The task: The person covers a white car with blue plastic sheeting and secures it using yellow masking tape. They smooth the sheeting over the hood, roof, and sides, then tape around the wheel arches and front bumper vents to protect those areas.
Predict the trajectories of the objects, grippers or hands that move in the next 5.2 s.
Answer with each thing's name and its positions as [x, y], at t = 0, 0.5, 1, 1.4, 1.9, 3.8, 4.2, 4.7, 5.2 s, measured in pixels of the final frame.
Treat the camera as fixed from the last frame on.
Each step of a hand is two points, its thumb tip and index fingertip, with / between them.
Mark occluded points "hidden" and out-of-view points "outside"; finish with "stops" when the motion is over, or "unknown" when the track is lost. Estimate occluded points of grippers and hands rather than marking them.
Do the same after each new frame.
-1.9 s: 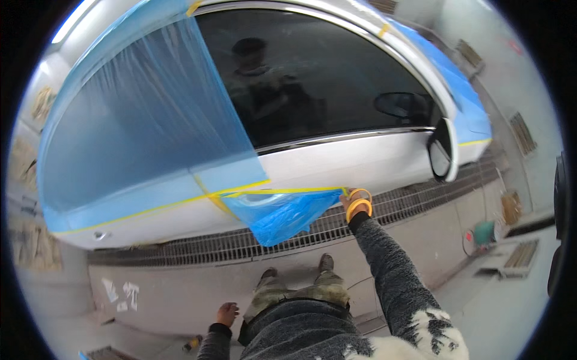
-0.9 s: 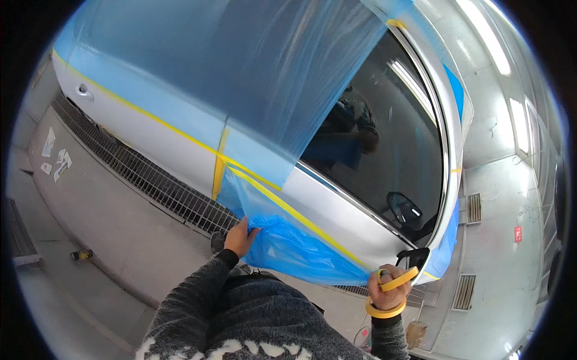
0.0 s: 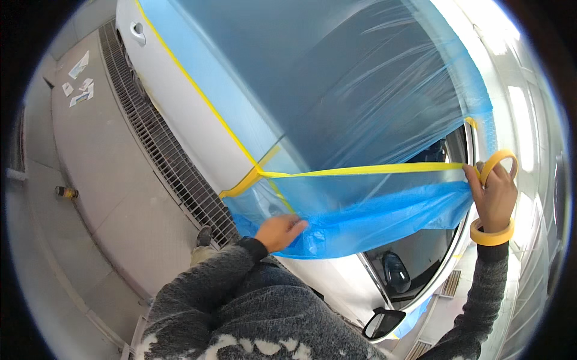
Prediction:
blue plastic sheet with yellow taped edge: [356, 214] [369, 190] [375, 196] [376, 190] [383, 193] [416, 153] [434, 141] [431, 146] [399, 114]
yellow masking tape roll: [498, 167] [499, 129] [516, 140] [509, 128] [501, 132] [472, 80] [500, 80] [488, 76] [483, 54]
left hand: [301, 225]/[294, 223] [282, 201]/[265, 176] [295, 207]/[286, 178] [296, 186]/[294, 163] [297, 179]/[295, 173] [394, 156]/[389, 117] [402, 153]/[403, 112] [472, 106]/[475, 87] [446, 57]/[449, 46]
right hand: [468, 168]/[481, 171] [472, 134]/[480, 125] [496, 141]/[502, 141] [485, 135]/[491, 126] [468, 137]/[482, 131] [461, 115]/[473, 107] [484, 94]/[493, 97] [476, 80]/[477, 86] [468, 73]/[471, 71]

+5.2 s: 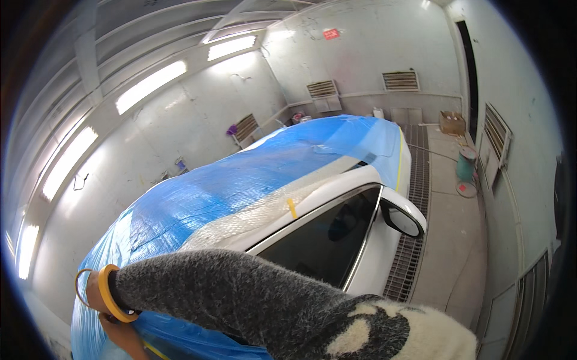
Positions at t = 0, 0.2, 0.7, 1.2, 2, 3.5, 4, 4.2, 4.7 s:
blue plastic sheet with yellow taped edge: [194, 340] [188, 337] [201, 358] outside [164, 334] [194, 359] stops
yellow masking tape roll: [87, 288] [84, 288] [88, 293] [84, 261] [189, 120] [342, 217] [207, 287] [188, 281] [144, 299]
brown cardboard tube: hidden hidden hidden [165, 260] [209, 177] hidden hidden hidden hidden
left hand: [119, 311]/[109, 308] [110, 304]/[108, 302] [119, 310]/[114, 312] [117, 297]/[118, 300] [120, 291]/[110, 281] [127, 283]/[119, 267] [158, 235]/[144, 215] [147, 290]/[135, 267] [148, 334]/[130, 329]
right hand: [115, 298]/[111, 289] [111, 298]/[106, 289] [105, 309]/[100, 298] [112, 291]/[103, 272] [168, 144]/[177, 136] [325, 233]/[320, 231] [201, 324]/[185, 307] [188, 317]/[178, 303] [161, 338]/[151, 322]

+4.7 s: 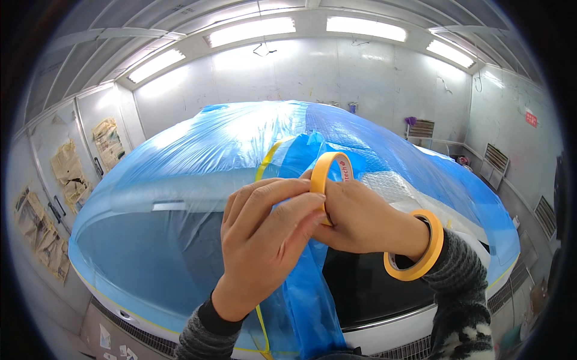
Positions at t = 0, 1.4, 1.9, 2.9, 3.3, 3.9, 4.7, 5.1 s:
blue plastic sheet with yellow taped edge: [305, 274] [305, 274] [305, 274] [313, 217] [302, 208] [303, 219] stops
yellow masking tape roll: [331, 183] hidden hidden [344, 106] [312, 121] [294, 125] [307, 97] [301, 110]
strip of yellow masking tape: hidden [287, 142] [313, 149] [302, 142] hidden hidden [336, 130] [336, 130]
strip of yellow masking tape: hidden hidden hidden hidden hidden hidden [289, 124] [279, 138]
left hand: [320, 215]/[313, 196] [262, 135]/[256, 135] [315, 154]/[305, 143] [351, 152]/[338, 139] [384, 208]/[380, 176] [290, 133]/[280, 131] [277, 128]/[269, 134] [276, 138]/[267, 143]
right hand: [307, 226]/[309, 205] [315, 139]/[327, 149] [327, 146]/[338, 148] [345, 108]/[350, 121] [311, 138]/[314, 139] [299, 142]/[302, 145] [307, 95]/[298, 114] [285, 133]/[290, 133]

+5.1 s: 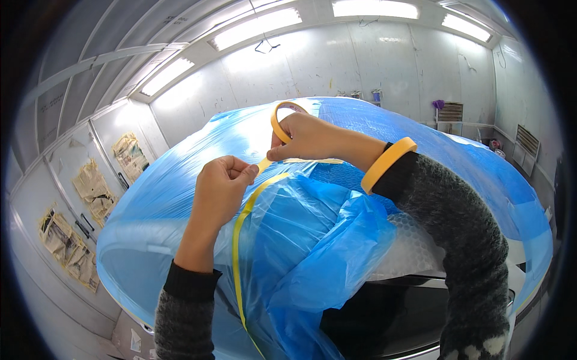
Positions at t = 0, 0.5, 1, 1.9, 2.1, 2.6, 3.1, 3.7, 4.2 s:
yellow masking tape roll: [288, 122] [283, 138] [279, 139] [276, 141] [277, 137] [259, 130] [264, 136] [270, 130] [284, 135]
strip of yellow masking tape: [263, 165] [270, 175] [269, 173] [268, 173] [267, 170] [252, 177] [257, 181] [260, 181] [262, 181]
left hand: [256, 167]/[251, 173] [261, 178]/[254, 185] [262, 177]/[253, 182] [259, 173]/[249, 179] [257, 173]/[248, 179] [241, 176]/[240, 171] [248, 192]/[253, 178] [253, 195]/[258, 189] [258, 207]/[253, 187]
right hand: [270, 158]/[279, 154] [273, 171]/[274, 167] [271, 171]/[275, 169] [271, 172]/[276, 172] [269, 168]/[279, 168] [265, 165]/[272, 161] [267, 173]/[273, 168] [269, 175]/[281, 158] [272, 168]/[287, 152]

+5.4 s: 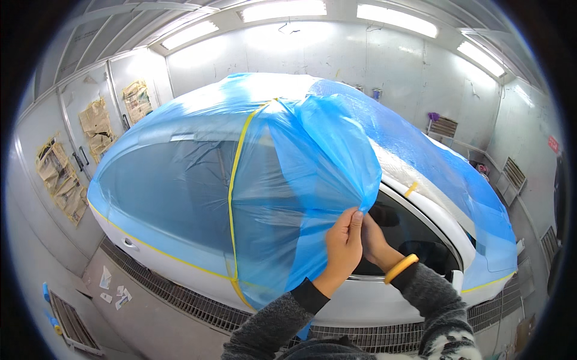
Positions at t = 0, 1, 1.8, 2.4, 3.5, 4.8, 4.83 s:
blue plastic sheet with yellow taped edge: [302, 193] [366, 239] [411, 305] [408, 304] [453, 282] [465, 269] [465, 269]
yellow masking tape roll: hidden [427, 257] [470, 275] [490, 284] [481, 272] [460, 251] [461, 250]
left hand: [359, 213]/[362, 211] [439, 257]/[433, 249] [437, 327]/[428, 323] [439, 339]/[438, 338] [460, 304]/[449, 303] [471, 320]/[470, 321] [471, 321]/[470, 322]
right hand: [359, 207]/[344, 215] [398, 242]/[382, 245] [477, 335]/[466, 331] [481, 290]/[482, 288] [475, 281]/[475, 280] [468, 242]/[450, 253] [467, 242]/[451, 256]

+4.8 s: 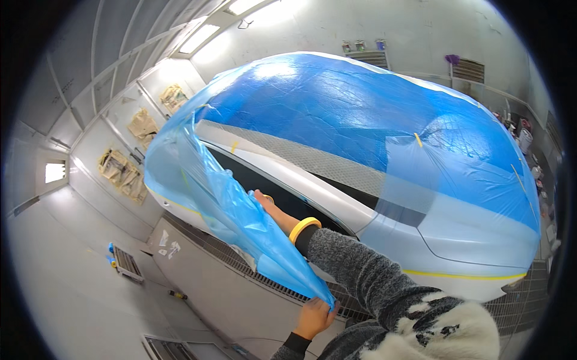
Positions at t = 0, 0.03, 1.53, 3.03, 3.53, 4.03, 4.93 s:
blue plastic sheet with yellow taped edge: [234, 211] [236, 211] [277, 182] [263, 201] [260, 204] [262, 204] [270, 216]
yellow masking tape roll: [267, 199] [269, 198] [383, 173] [409, 205] [387, 198] [398, 193] hidden
left hand: [334, 304]/[330, 303] [334, 304]/[329, 304] [303, 180]/[297, 178] [368, 230]/[366, 224] [373, 237]/[374, 227] [321, 218]/[316, 210] [295, 302]/[291, 296]
right hand: [257, 189]/[239, 196] [256, 189]/[237, 199] [374, 192]/[375, 191] [385, 206]/[401, 187] [371, 206]/[380, 200] [394, 168]/[384, 168] [407, 176]/[398, 175]

